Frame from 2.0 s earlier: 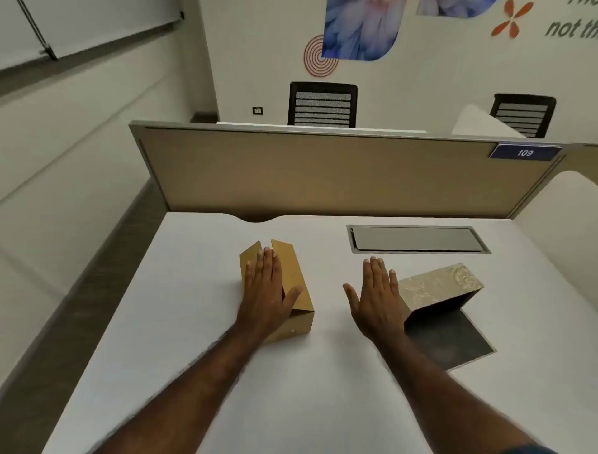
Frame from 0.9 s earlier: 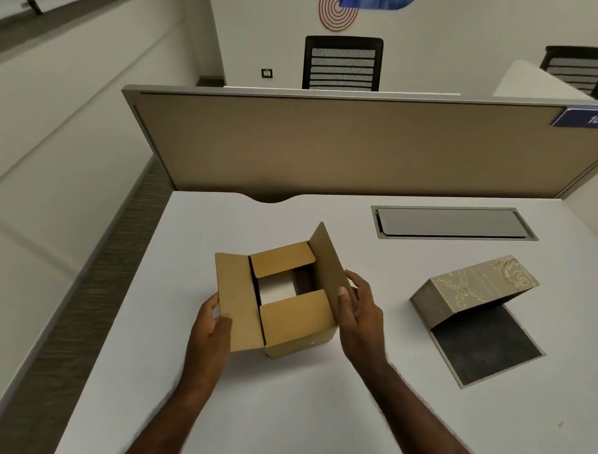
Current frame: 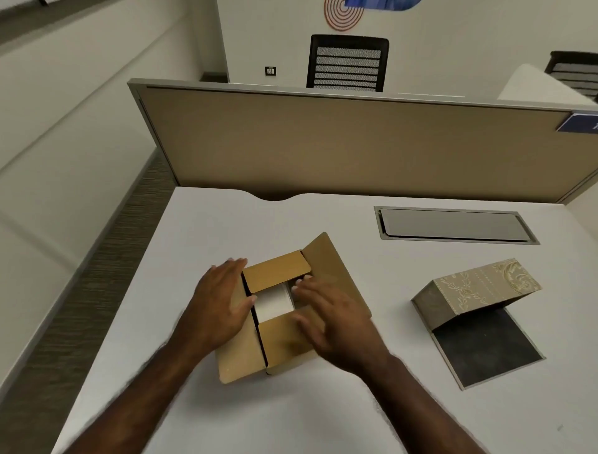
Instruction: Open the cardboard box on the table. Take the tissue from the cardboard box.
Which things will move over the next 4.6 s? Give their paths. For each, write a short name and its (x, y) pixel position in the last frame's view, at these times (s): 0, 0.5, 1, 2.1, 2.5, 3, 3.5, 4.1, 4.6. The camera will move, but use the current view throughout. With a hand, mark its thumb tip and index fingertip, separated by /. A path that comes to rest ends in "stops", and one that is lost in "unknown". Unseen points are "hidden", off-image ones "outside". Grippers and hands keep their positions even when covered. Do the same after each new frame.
brown cardboard box: (285, 309) (287, 308) (289, 313) (291, 316) (292, 317) (294, 318) (292, 323) (283, 329) (279, 319)
stack of white tissues: (274, 305) (274, 305) (274, 305) (263, 312) (260, 310) (265, 311) (261, 313) (285, 306) (552, 361)
left hand: (254, 297)/(244, 259) (251, 252)/(257, 249) (244, 249)/(243, 239) (236, 295)/(229, 274) (236, 295)/(229, 275) (238, 296)/(231, 278) (236, 297)/(230, 278) (245, 269)/(254, 269) (409, 351)/(371, 300)
right hand: (295, 316)/(295, 287) (306, 358)/(301, 341) (305, 404)/(310, 390) (262, 306)/(287, 307) (263, 310)/(279, 307) (263, 309)/(286, 305) (261, 306)/(274, 310) (286, 277)/(284, 281) (403, 267)/(379, 262)

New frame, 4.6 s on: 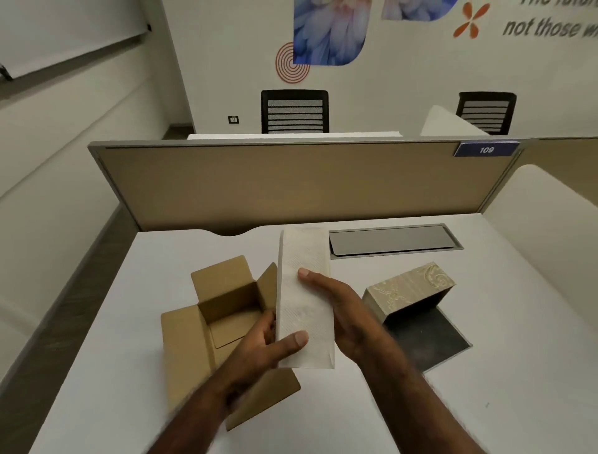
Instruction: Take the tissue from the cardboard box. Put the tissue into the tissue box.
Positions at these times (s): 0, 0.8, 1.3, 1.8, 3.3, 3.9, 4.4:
stack of white tissues: (306, 298) (437, 319) (440, 330) stops
left hand: (305, 335)/(294, 305) (411, 338)/(394, 329) (417, 337)/(404, 338) (411, 338)/(400, 338) (407, 329)/(402, 339) (408, 329)/(405, 338) (406, 347)/(410, 348)
right hand: (306, 273)/(298, 274) (459, 294)/(447, 290) (460, 319)/(451, 319) (457, 317)/(457, 323) (462, 345)/(453, 304) stops

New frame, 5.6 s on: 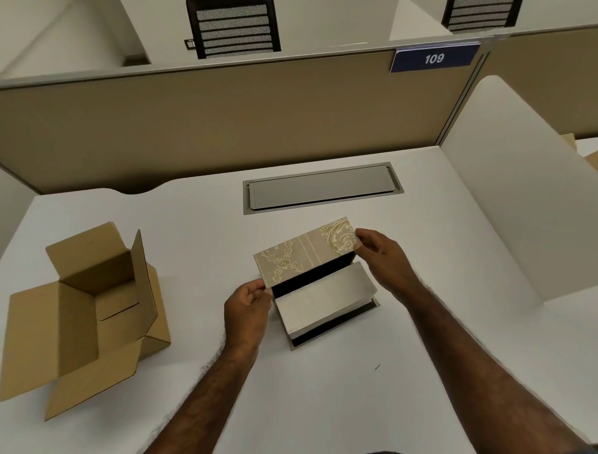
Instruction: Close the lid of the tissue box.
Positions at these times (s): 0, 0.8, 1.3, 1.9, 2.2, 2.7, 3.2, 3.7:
stack of white tissues: (325, 300) (331, 309) (327, 305) (328, 305) (332, 311) hidden hidden hidden
beige patterned tissue box: (311, 272) (320, 288) (317, 283) (318, 284) (319, 288) (322, 292) (324, 293) (326, 298)
left hand: (269, 290)/(267, 280) (310, 337)/(276, 304) (312, 323)/(274, 297) (306, 323)/(275, 302) (310, 334)/(281, 314) (307, 337)/(286, 320) (308, 344)/(287, 325) (304, 346)/(292, 334)
right hand: (356, 243)/(354, 231) (361, 305)/(370, 242) (357, 300)/(368, 238) (358, 300)/(365, 245) (364, 312)/(370, 260) (365, 303)/(372, 258) (367, 311)/(374, 273) (360, 322)/(370, 285)

